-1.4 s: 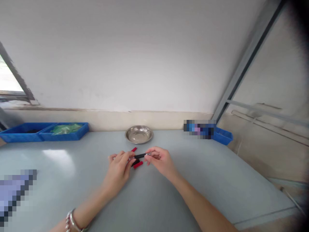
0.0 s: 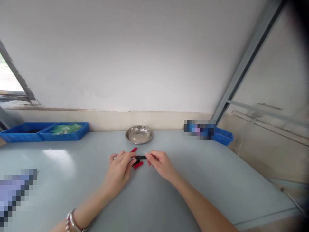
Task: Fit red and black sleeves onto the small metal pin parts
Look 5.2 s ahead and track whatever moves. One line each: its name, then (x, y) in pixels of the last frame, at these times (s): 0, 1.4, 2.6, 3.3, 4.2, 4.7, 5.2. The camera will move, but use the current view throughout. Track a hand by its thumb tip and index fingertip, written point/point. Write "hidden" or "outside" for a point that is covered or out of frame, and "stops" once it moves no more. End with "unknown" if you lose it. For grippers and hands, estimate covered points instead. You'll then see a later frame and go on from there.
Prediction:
black-sleeved pen barrel: (141, 157) (140, 157) (140, 157) (141, 157) (143, 159) (143, 169) (143, 170)
left hand: (134, 160)/(136, 158) (133, 160)/(135, 159) (133, 159)/(135, 158) (134, 160)/(136, 158) (135, 162)/(138, 161) (137, 170)/(138, 171) (138, 167)/(137, 168)
right hand: (146, 154)/(150, 165) (146, 155)/(149, 165) (147, 155)/(151, 164) (147, 155)/(153, 163) (150, 152)/(150, 159) (158, 154)/(157, 155) (159, 157)/(161, 157)

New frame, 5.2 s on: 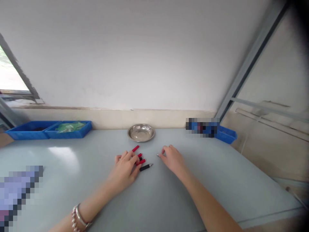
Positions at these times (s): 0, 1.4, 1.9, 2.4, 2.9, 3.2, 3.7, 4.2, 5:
red-sleeved pen barrel: (142, 162) (141, 159) (144, 154) stops
left hand: (141, 164)/(140, 166) (135, 161)/(134, 163) (137, 158)/(136, 160) (138, 158)/(137, 161) (137, 157)/(137, 160) stops
right hand: (161, 155)/(163, 155) (162, 153)/(161, 153) (153, 149)/(154, 151) (151, 152)/(152, 153) (151, 153)/(151, 154) (150, 154)/(150, 154) (150, 153)/(153, 161) (150, 155)/(156, 162) (150, 153)/(153, 160)

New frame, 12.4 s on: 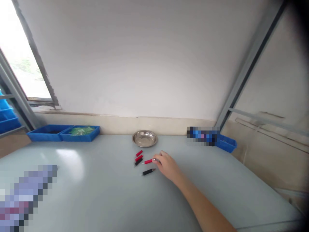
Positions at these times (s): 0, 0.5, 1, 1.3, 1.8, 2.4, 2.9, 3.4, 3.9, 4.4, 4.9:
black-sleeved pen barrel: (139, 161) (139, 161) (139, 161) (139, 161) (139, 161) (139, 161) (139, 158) (142, 157) (143, 156) (145, 157) (149, 161)
right hand: (155, 160)/(152, 161) (156, 163)/(151, 163) (157, 162)/(153, 159) (160, 159)/(156, 157) (165, 161)/(164, 161) (166, 162)/(168, 162) (165, 161)/(169, 164) (166, 164)/(167, 165) (166, 164)/(168, 165) (167, 164)/(167, 166) (157, 158)/(160, 163)

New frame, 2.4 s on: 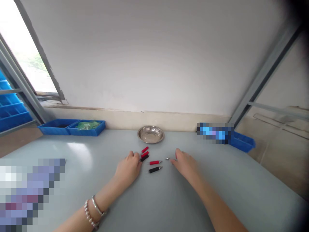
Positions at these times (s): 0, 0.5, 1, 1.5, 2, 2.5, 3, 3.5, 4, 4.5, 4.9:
black-sleeved pen barrel: (144, 158) (145, 155) (148, 154) (149, 153) (151, 154) (155, 158) stops
left hand: (139, 163)/(138, 162) (140, 159)/(139, 160) (143, 157)/(142, 159) (144, 157)/(142, 158) (145, 157)/(144, 158) (149, 161)/(149, 161) (149, 161)/(150, 162) (148, 161)/(149, 161) stops
right hand: (173, 160)/(176, 159) (172, 159)/(177, 162) (173, 162)/(175, 163) (174, 162)/(175, 162) (174, 162)/(175, 164) (164, 155)/(168, 161) (162, 155)/(166, 160) (161, 156)/(164, 162) (161, 158)/(161, 162) stops

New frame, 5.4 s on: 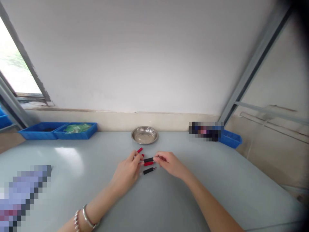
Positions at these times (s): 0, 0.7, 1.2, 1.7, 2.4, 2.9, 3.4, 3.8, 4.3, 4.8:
right hand: (155, 159)/(158, 165) (156, 159)/(156, 164) (156, 158)/(162, 166) (155, 156)/(160, 167) (155, 158)/(164, 165) (156, 157)/(161, 164) (156, 157)/(157, 162) (156, 156)/(161, 164) stops

